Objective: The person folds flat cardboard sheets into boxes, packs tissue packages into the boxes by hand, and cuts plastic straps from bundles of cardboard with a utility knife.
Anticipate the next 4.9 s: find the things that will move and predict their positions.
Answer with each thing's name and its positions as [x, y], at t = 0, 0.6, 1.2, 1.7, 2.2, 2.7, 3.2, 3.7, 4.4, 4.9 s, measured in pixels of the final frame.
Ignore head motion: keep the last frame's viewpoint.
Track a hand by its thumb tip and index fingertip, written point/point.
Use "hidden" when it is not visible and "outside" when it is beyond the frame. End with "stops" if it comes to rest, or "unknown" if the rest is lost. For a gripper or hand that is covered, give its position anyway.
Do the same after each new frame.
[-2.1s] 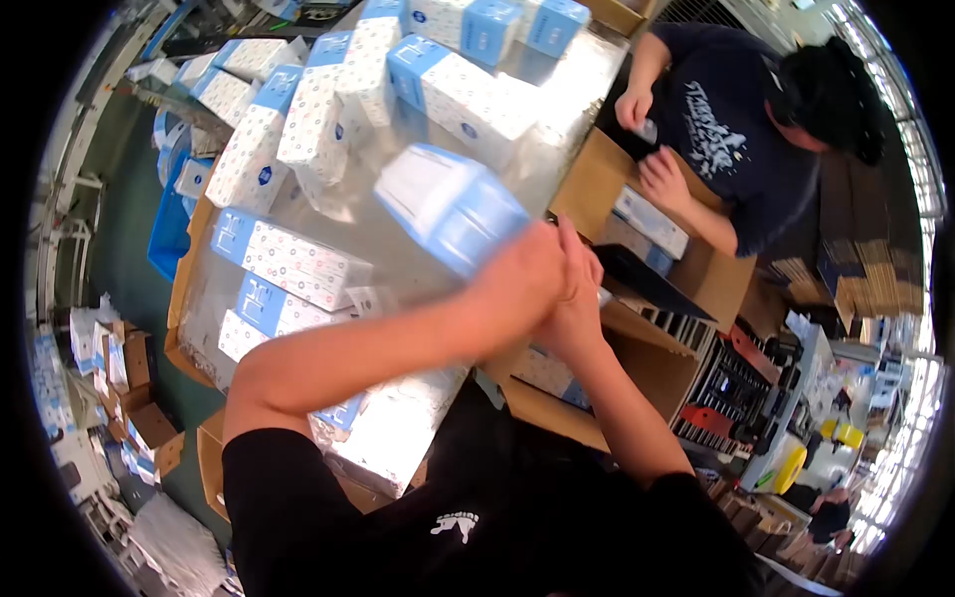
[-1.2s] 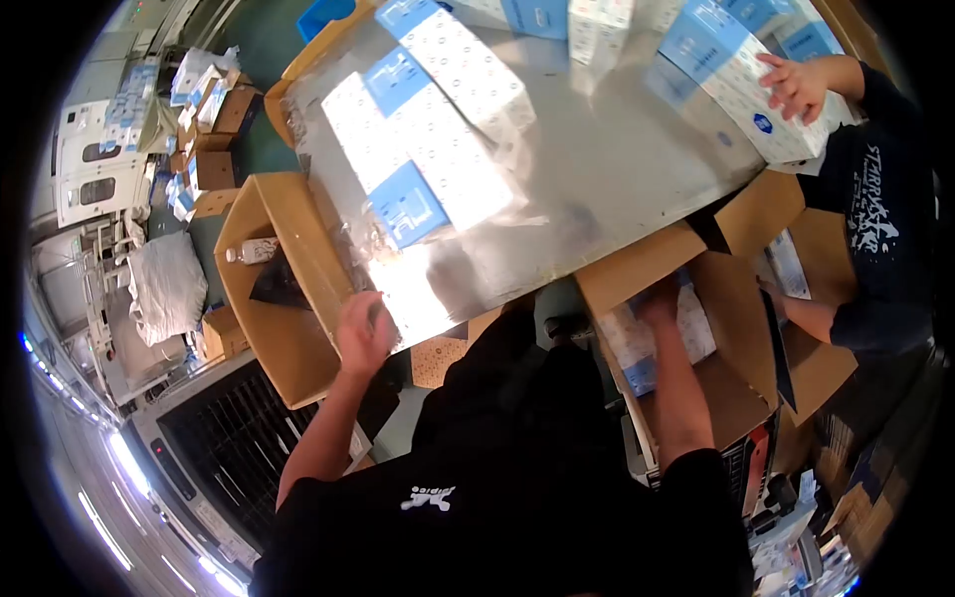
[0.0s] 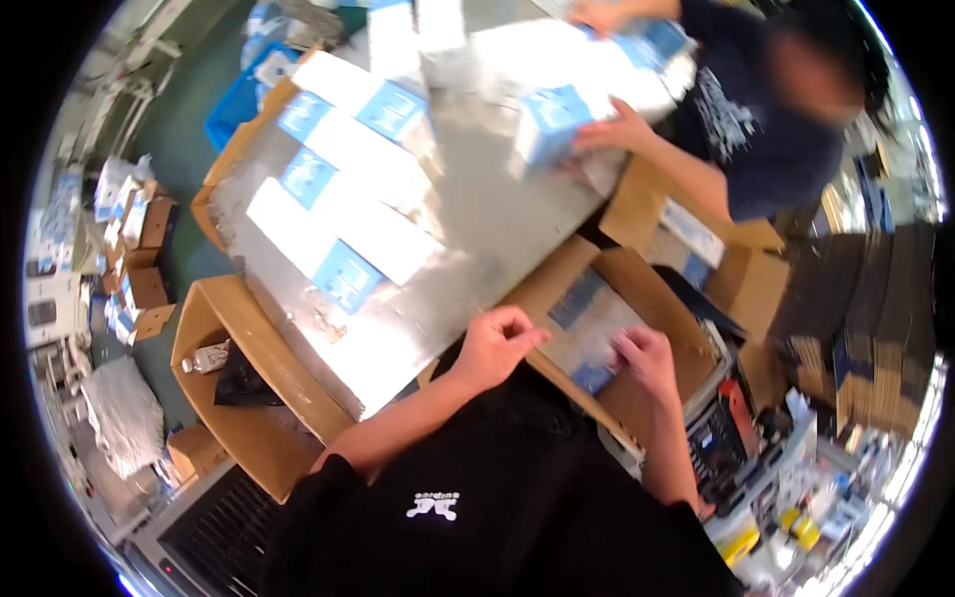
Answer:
brown and navy cardboard box: [609, 340] [609, 340] [609, 340] [609, 340] [609, 340] [609, 340] [609, 340] [609, 340] [662, 395] [682, 410]
blue and white tissue pack: [310, 246] [310, 246] [297, 237] [301, 258] [592, 170] [633, 413] [562, 377] [571, 375] stops
blue and white tissue pack: [358, 213] [358, 213] [347, 213] [361, 251] [600, 240] [610, 363] [619, 343] [572, 351] [591, 347] [591, 347]
blue and white tissue pack: [358, 149] [358, 149] [349, 148] [392, 211] [749, 380] [680, 363] [691, 356] stops
left hand: [544, 336]/[526, 342] [342, 368]/[338, 365] [354, 274]/[316, 239] [293, 262]/[312, 261] [534, 272]/[550, 176] [630, 345]/[657, 330] [564, 382]/[569, 332] [613, 369]/[620, 342] [597, 352]/[613, 327] [621, 395]/[623, 382]
right hand: [613, 337]/[607, 343] [636, 364]/[635, 355] [366, 215]/[373, 196] [383, 241]/[390, 224] [589, 400]/[606, 365] [644, 449]/[679, 437] [652, 385]/[696, 382] [643, 396]/[680, 377] [677, 444]/[677, 444] [613, 461]/[632, 424]

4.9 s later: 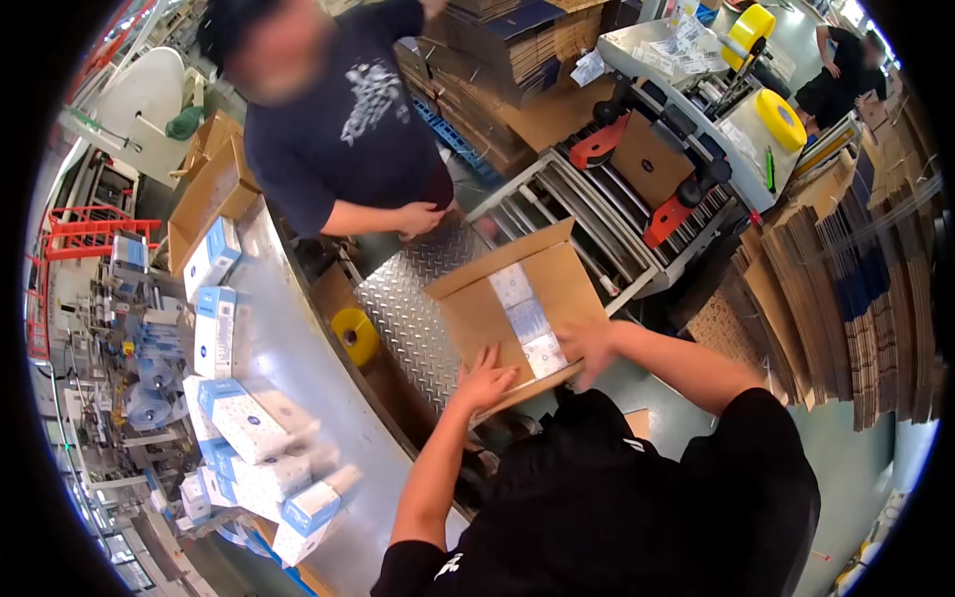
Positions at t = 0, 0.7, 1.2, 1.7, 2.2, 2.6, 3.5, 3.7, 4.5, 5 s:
brown and navy cardboard box: [518, 318] [537, 262] [631, 156] [716, 96] hidden hidden hidden hidden hidden hidden
left hand: [507, 376]/[503, 360] [463, 323]/[441, 320] [521, 261]/[495, 267] [564, 199]/[534, 198] [553, 313]/[543, 297] [549, 344]/[545, 331] [552, 373]/[551, 364] [567, 377]/[564, 357] [561, 377]/[559, 356] [573, 369]/[570, 343]
right hand: [583, 385]/[555, 348] [561, 229]/[560, 237] [560, 207]/[571, 177] [605, 161]/[619, 138] [817, 144]/[816, 110] unknown

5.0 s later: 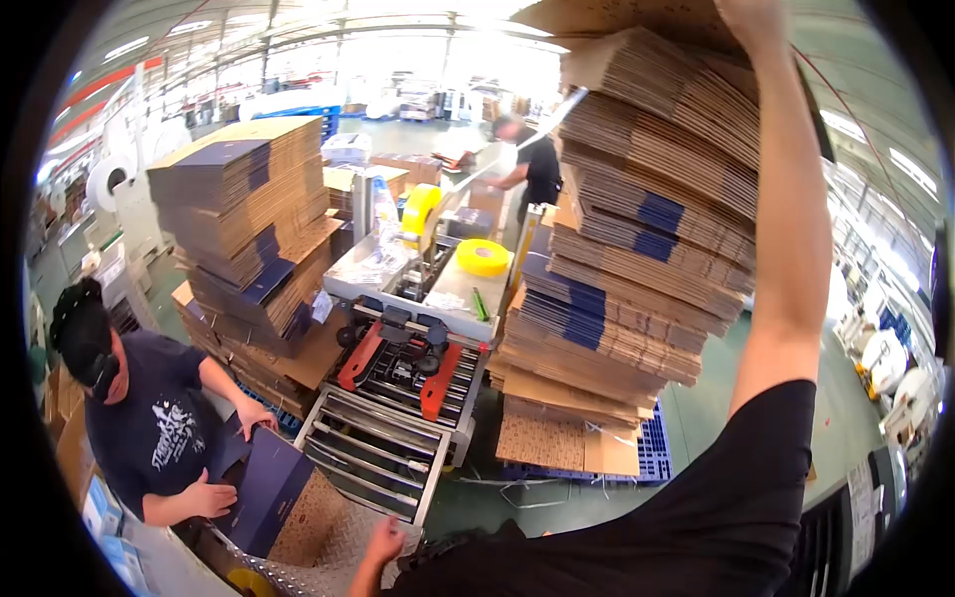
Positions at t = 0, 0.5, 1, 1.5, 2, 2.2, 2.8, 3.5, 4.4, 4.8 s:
brown and navy cardboard box: [671, 21] [289, 312] [358, 456] [330, 554] [342, 572] [339, 576] [396, 528] [370, 489] outside [337, 583]
left hand: [404, 530]/[392, 514] [266, 484]/[222, 456] [336, 562]/[320, 557] [301, 592]/outside outside outside [369, 539]/[328, 514] [304, 580]/[311, 577] outside outside
right hand: outside [414, 105]/[410, 100] [440, 243]/[437, 236] [409, 469]/[388, 472] [383, 507]/[366, 508] [391, 496]/[366, 493] [456, 499]/[433, 472] [401, 541]/[363, 523] [338, 540]/[325, 518] outside

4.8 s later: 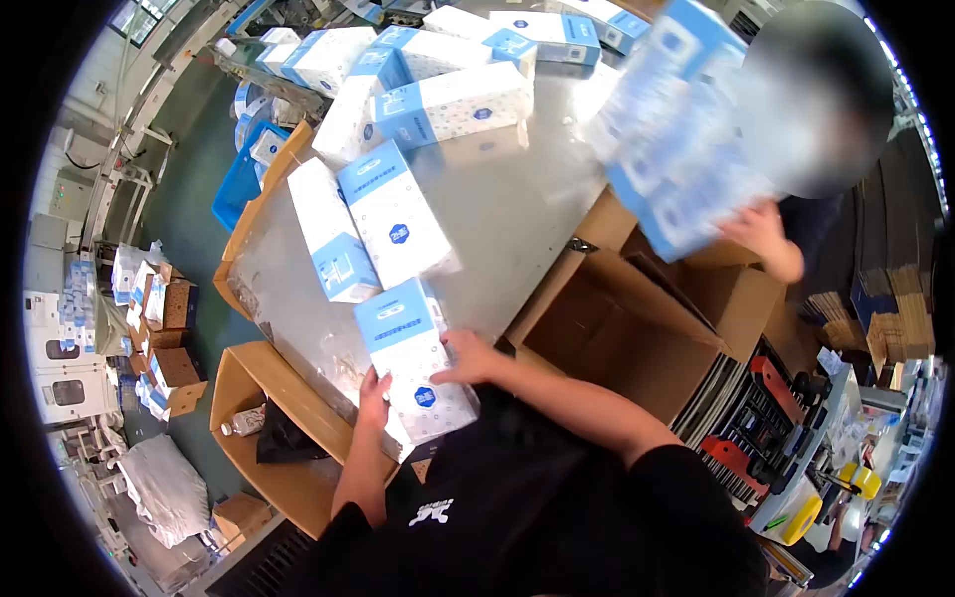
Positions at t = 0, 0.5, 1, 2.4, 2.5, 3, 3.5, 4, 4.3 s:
brown and navy cardboard box: [612, 336] [612, 336] [612, 336] [616, 403] [605, 358] [618, 365] [600, 366] [598, 352] [598, 352]
blue and white tissue pack: [415, 358] [500, 197] [644, 295] hidden hidden [579, 381] stops
blue and white tissue pack: [395, 213] [398, 211] [437, 255] hidden hidden [602, 355] stops
blue and white tissue pack: [331, 231] [331, 231] [331, 231] [630, 315] [714, 307] [781, 393] [610, 350] [604, 321] [611, 323]
left hand: [388, 376]/[384, 362] [386, 214]/[368, 208] [423, 300]/[448, 269] [580, 359]/[585, 322] [586, 382]/[592, 351] [549, 396]/[570, 397] [547, 420]/[559, 419] [383, 409]/[366, 395] [345, 403]/[332, 391]
right hand: [441, 373]/[448, 337] [499, 198]/[514, 177] [640, 337]/[663, 285] [666, 346]/[675, 302] [717, 355]/[713, 324] [798, 418]/[790, 387] [647, 364]/[661, 348] [612, 341]/[615, 316] [609, 332]/[608, 319]

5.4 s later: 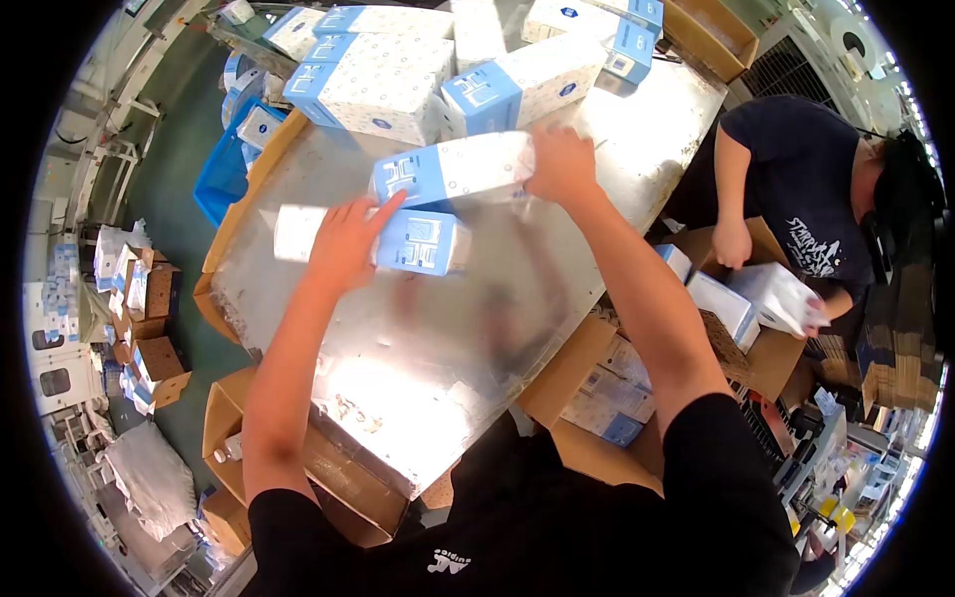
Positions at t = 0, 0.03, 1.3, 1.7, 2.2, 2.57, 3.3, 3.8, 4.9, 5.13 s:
brown and navy cardboard box: [612, 400] [612, 400] [612, 400] [612, 400] [612, 400] [647, 423] [654, 433] [663, 435] [767, 459] [767, 459]
blue and white tissue pack: [373, 239] [367, 245] [605, 439] [602, 435] [602, 435] [602, 435] [602, 435] hidden hidden hidden
blue and white tissue pack: [452, 169] [453, 173] [630, 408] [637, 402] [651, 416] [651, 416] [651, 416] hidden hidden hidden
blue and white tissue pack: [366, 101] [366, 101] [366, 101] [367, 161] [529, 487] [680, 394] [704, 418] hidden hidden hidden
left hand: [369, 257]/[400, 197] [366, 264]/[395, 203] [518, 174]/[499, 122] [373, 180]/[389, 133] [508, 393]/[555, 388] [642, 413]/[637, 379] [655, 428]/[652, 422] [670, 444]/[689, 423] [741, 443]/[746, 426] [600, 434]/[598, 423]
right hand: [532, 182]/[541, 137] [529, 189]/[538, 144] [669, 452]/[679, 418] [651, 432]/[661, 409] [584, 460]/[646, 412] [707, 442]/[713, 418] [650, 500]/[664, 467] [691, 462]/[713, 458] [730, 485]/[741, 484] [591, 517]/[590, 512]

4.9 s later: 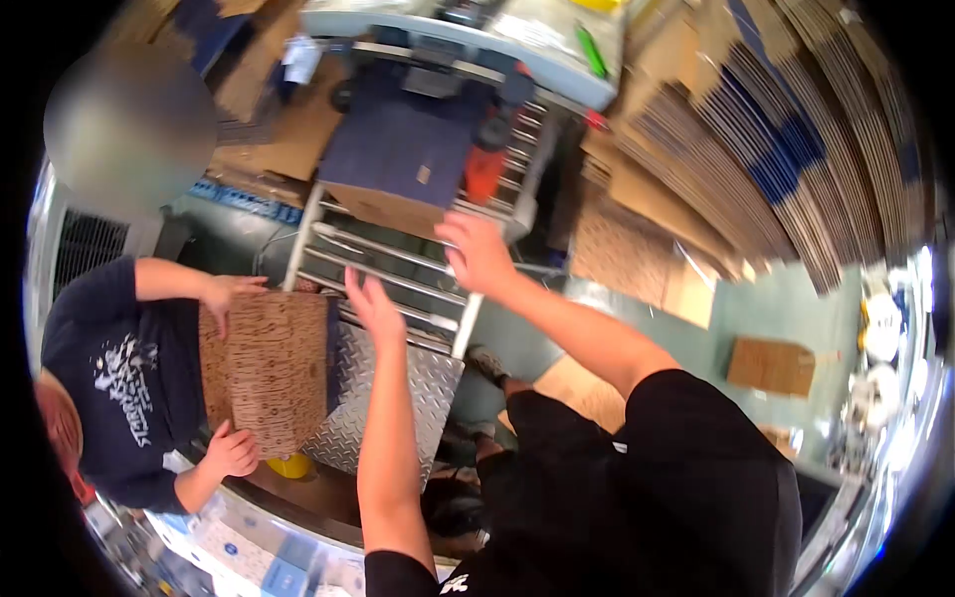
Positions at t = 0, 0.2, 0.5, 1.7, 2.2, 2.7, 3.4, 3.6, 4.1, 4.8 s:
brown and navy cardboard box: hidden hidden hidden hidden hidden outside [377, 561] [389, 545] [427, 483] [391, 462]
left hand: [374, 283]/[352, 271] [447, 444]/[439, 437] [464, 471]/[461, 465] [479, 403]/[471, 386] unknown
right hand: [451, 258]/[443, 234] [550, 427]/[544, 426] [627, 369]/[622, 359] unknown

